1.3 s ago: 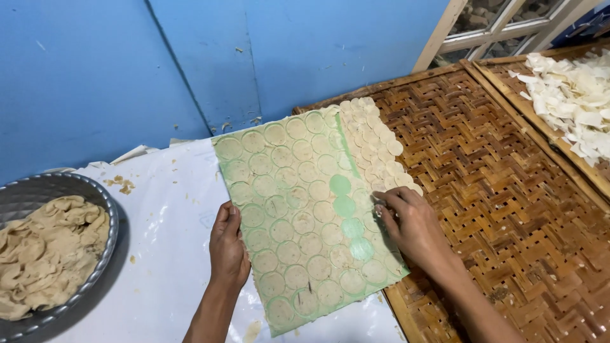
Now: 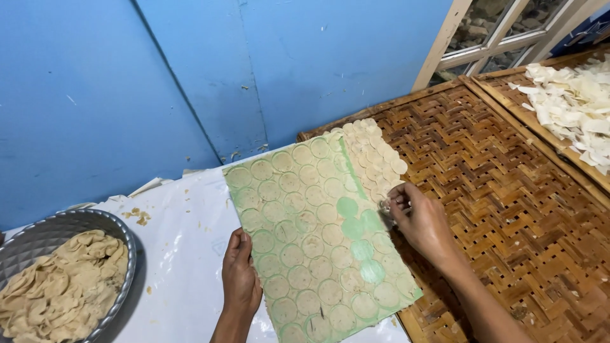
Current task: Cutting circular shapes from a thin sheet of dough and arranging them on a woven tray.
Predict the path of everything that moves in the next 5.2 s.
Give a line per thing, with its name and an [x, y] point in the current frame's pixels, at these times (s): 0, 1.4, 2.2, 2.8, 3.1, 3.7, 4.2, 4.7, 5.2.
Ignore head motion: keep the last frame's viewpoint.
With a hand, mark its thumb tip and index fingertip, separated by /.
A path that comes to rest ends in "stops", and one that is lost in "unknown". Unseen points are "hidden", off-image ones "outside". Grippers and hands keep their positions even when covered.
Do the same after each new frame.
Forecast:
small dough scrap: [385, 205] [376, 210] [360, 214] [369, 216] [363, 220] [246, 237] [95, 301] hidden hidden
right hand: [392, 205]/[394, 196] [382, 211]/[386, 197] [366, 217]/[358, 207] [373, 217]/[364, 205] [366, 220]/[366, 218] [247, 233]/[240, 225] [103, 297]/[94, 290] [344, 253]/[337, 239] [367, 280]/[366, 267]

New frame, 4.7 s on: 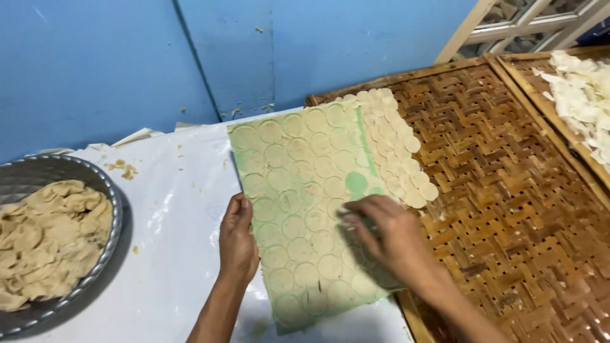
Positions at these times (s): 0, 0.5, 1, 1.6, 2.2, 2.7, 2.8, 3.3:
thin dough circle: hidden [355, 250] [354, 253] [380, 211] [418, 149] stops
left hand: [247, 199]/[252, 203] [248, 195]/[252, 199] [251, 195]/[255, 202] [246, 193]/[249, 200] [245, 191]/[250, 193] [246, 191]/[249, 196] [248, 190]/[249, 197] [248, 187]/[255, 191]
right hand: [350, 222]/[344, 207] [368, 250]/[367, 238] [364, 253]/[366, 254] [399, 220]/[393, 207] [424, 150]/[421, 143] [436, 155]/[431, 139] [422, 160]/[423, 144] [348, 232]/[352, 224]

